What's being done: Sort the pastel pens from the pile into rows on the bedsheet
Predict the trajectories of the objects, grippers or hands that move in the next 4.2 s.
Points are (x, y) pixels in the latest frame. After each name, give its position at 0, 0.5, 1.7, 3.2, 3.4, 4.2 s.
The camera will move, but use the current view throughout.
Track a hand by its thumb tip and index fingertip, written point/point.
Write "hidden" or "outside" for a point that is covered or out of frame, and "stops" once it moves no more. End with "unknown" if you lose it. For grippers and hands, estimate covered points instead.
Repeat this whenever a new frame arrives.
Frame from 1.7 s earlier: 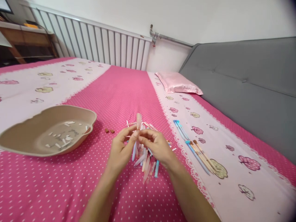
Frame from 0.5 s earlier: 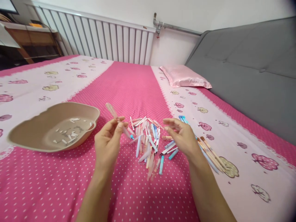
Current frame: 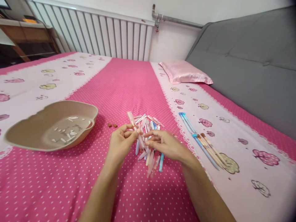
translucent pale pink pen: (137, 129) (147, 132) (133, 125) stops
beige pen with brown cap: (214, 149) (214, 149) (214, 149) (200, 121) (193, 120) hidden
left hand: (144, 130)/(138, 129) (153, 141)/(153, 136) (140, 126)/(135, 122) stops
right hand: (146, 143)/(143, 137) (153, 129)/(148, 117) (142, 141)/(138, 136) (201, 125)/(202, 128) (194, 121)/(197, 123) unknown

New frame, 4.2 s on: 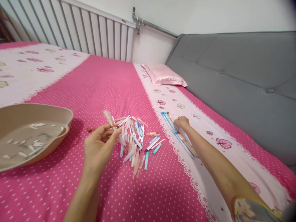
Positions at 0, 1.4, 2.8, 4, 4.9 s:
translucent pale pink pen: (115, 129) (117, 128) (119, 129) (140, 135) (128, 128)
bunch of blue and beige pens: (185, 144) (184, 141) (183, 140) (168, 142) (179, 123)
left hand: (124, 130)/(117, 126) (124, 130)/(118, 126) (126, 131)/(120, 127) (142, 140)/(145, 137) (133, 132)/(135, 125)

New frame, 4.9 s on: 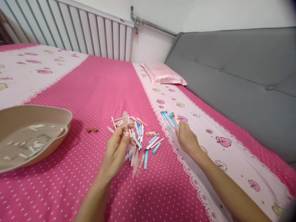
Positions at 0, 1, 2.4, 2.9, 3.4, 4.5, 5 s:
right hand: (175, 128)/(177, 125) (173, 116)/(175, 118) unknown

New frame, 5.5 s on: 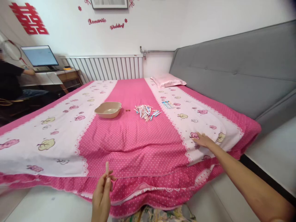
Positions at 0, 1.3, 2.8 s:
translucent pale pink pen: (107, 174) (151, 117) hidden
left hand: (111, 178)/(113, 174) (147, 118)/(145, 115) (128, 124)/(122, 121)
right hand: (193, 138)/(198, 133) (154, 122)/(153, 127) (167, 112)/(168, 114)

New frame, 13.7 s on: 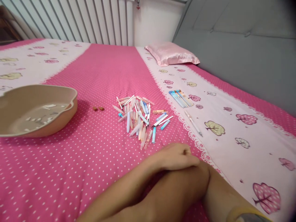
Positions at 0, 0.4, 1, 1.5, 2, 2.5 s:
left hand: (198, 164)/(187, 161) (156, 113)/(161, 122) (117, 119)/(118, 119) (122, 123)/(123, 119) (119, 121)/(120, 116) (121, 121)/(120, 117)

